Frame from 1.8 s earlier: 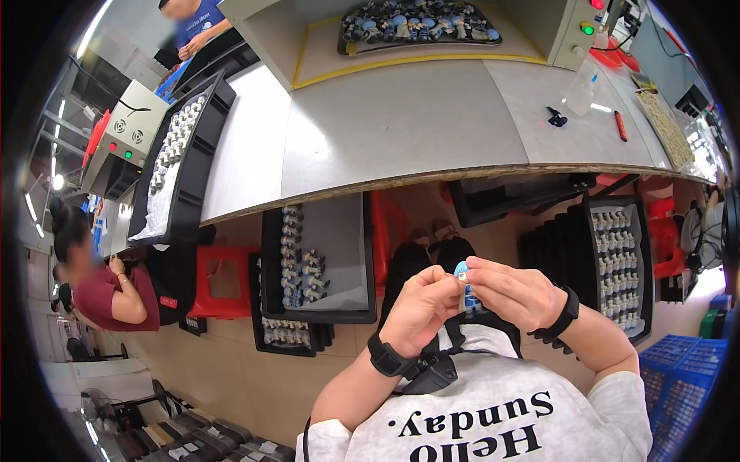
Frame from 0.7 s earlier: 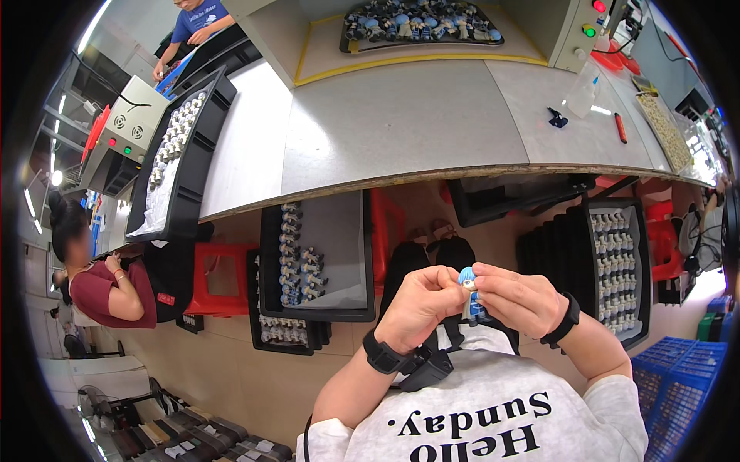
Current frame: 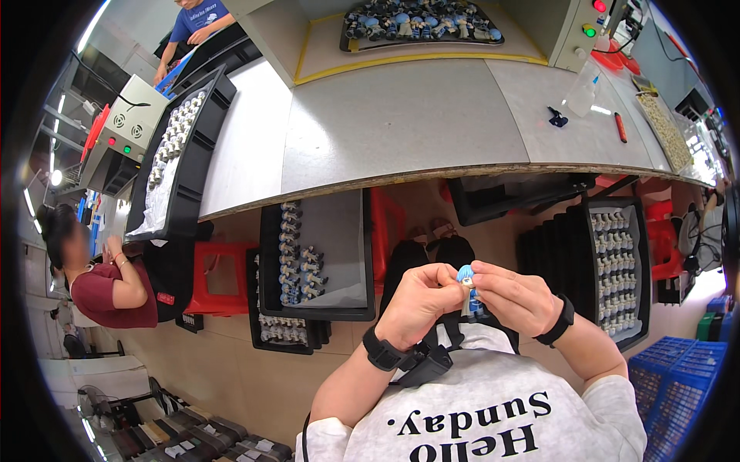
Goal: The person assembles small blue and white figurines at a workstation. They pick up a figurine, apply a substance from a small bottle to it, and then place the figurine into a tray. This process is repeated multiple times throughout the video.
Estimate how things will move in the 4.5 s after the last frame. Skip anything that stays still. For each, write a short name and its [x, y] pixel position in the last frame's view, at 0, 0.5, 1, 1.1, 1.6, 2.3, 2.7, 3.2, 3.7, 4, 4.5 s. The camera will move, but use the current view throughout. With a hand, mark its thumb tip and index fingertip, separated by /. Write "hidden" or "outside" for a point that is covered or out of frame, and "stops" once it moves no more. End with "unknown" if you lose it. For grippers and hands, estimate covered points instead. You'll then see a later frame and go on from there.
blue-haired figurine: [469, 289] [469, 282] [467, 276] [466, 276] [465, 276] [461, 276] [463, 277] [462, 276] [461, 273] stops
right hand: [491, 298]/[484, 286] [486, 284]/[485, 278] [479, 282]/[484, 278] [478, 281]/[482, 278] [478, 280]/[483, 275] [476, 281]/[488, 269] [479, 285]/[483, 282] [477, 284]/[483, 280] [475, 283]/[483, 278] stops

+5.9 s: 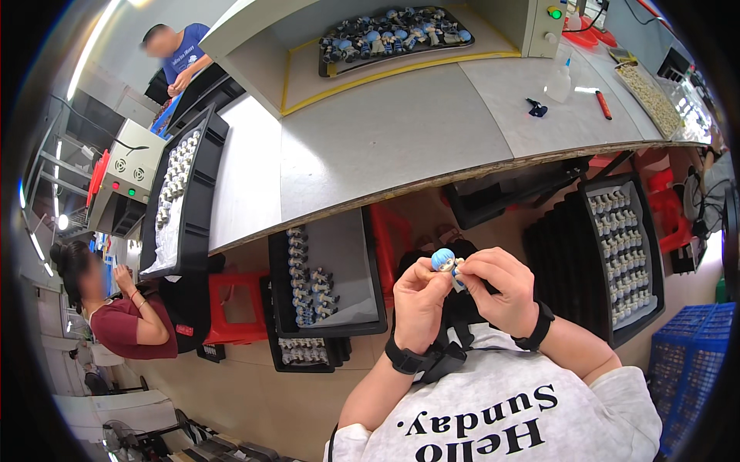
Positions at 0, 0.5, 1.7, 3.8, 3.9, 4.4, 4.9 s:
blue-haired figurine: [447, 267] [433, 270] [407, 282] [406, 285] [407, 285] [403, 278] [330, 264]
left hand: [445, 274]/[435, 287] [433, 283]/[423, 277] [405, 290]/[398, 265] [391, 287]/[399, 266] [391, 286]/[399, 266] [393, 272]/[395, 264] [328, 255]/[319, 265]
right hand: [464, 275]/[466, 267] [448, 284]/[446, 272] [421, 297]/[416, 286] unknown

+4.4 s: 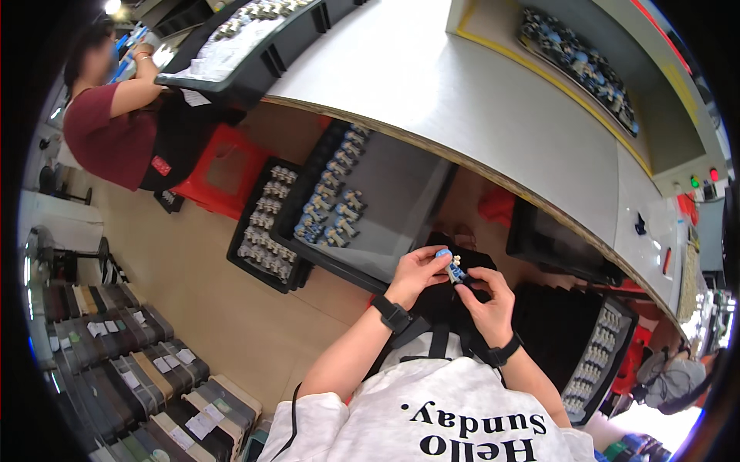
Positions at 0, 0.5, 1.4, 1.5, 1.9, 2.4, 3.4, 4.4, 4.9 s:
blue-haired figurine: [451, 266] [361, 193] hidden hidden hidden hidden [362, 190] stops
blue-haired figurine: hidden hidden hidden hidden hidden hidden [539, 265] [551, 282] [554, 283]
left hand: [445, 253]/[444, 244] [365, 182]/[348, 185] [363, 170]/[362, 188] [377, 181]/[378, 197] [379, 194]/[374, 190] [366, 182]/[362, 178] [533, 279]/[532, 241] [535, 294]/[547, 265] [543, 295]/[556, 268]
right hand: [460, 287]/[471, 273] [504, 294]/[515, 283] [624, 114]/[620, 103] [619, 108]/[617, 95] [604, 76]/[602, 62] [611, 78]/[609, 70] [539, 292]/[551, 272] [539, 302]/[546, 291] [544, 304]/[547, 293]

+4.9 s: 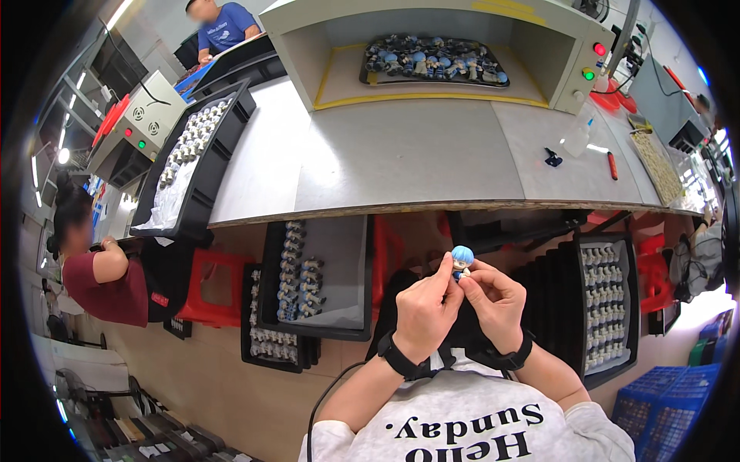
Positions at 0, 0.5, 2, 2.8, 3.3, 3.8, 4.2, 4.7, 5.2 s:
blue-haired figurine: [461, 263] [451, 266] [441, 263] [442, 267] [443, 266] [442, 267] [443, 267] [439, 263] [448, 264]
small translucent glue bottle with blue nozzle: [577, 140] [577, 140] [495, 250] [488, 257] [486, 257] [485, 262] [484, 262] [576, 157] [586, 149]
left hand: [456, 279]/[451, 251] [441, 277]/[439, 252] [433, 271]/[433, 267] [436, 275]/[435, 272] [437, 277]/[436, 273] [437, 276]/[436, 273] [436, 276]/[437, 272] [429, 272]/[429, 266] [440, 272]/[440, 265]
right hand: [463, 285]/[463, 274] [523, 233]/[528, 222] [498, 260]/[487, 236] [495, 268]/[483, 251] [497, 266]/[484, 251] [499, 271]/[488, 257] [502, 269]/[497, 261] [571, 167]/[571, 148] [580, 155]/[596, 142]

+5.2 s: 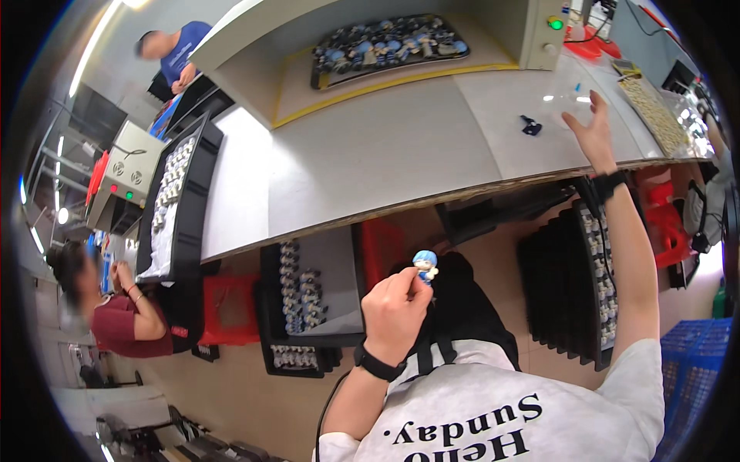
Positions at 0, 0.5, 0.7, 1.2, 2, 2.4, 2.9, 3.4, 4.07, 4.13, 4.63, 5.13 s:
blue-haired figurine: [425, 267] [432, 268] [433, 269] [439, 281] [445, 301] [444, 309] [444, 310] [443, 313] [439, 297] [438, 295] [429, 287] [431, 289]
left hand: [417, 277]/[416, 269] [427, 280]/[424, 273] [429, 282]/[426, 275] [433, 293]/[436, 284] [432, 298]/[436, 305] [436, 304]/[426, 312] [437, 309]/[427, 313] [437, 311]/[423, 316] [438, 303]/[429, 311] [436, 300]/[427, 309] [424, 295]/[417, 307] [426, 297]/[418, 307]
right hand: [564, 115]/[579, 97] [443, 283]/[443, 268] [442, 282]/[444, 269] [449, 290]/[447, 278] [458, 305]/[455, 296] [457, 311]/[455, 302] [459, 313]/[454, 304] [459, 316]/[452, 308] [459, 304]/[456, 299] [456, 302]/[455, 297] [435, 302]/[436, 291] [437, 305]/[438, 293]

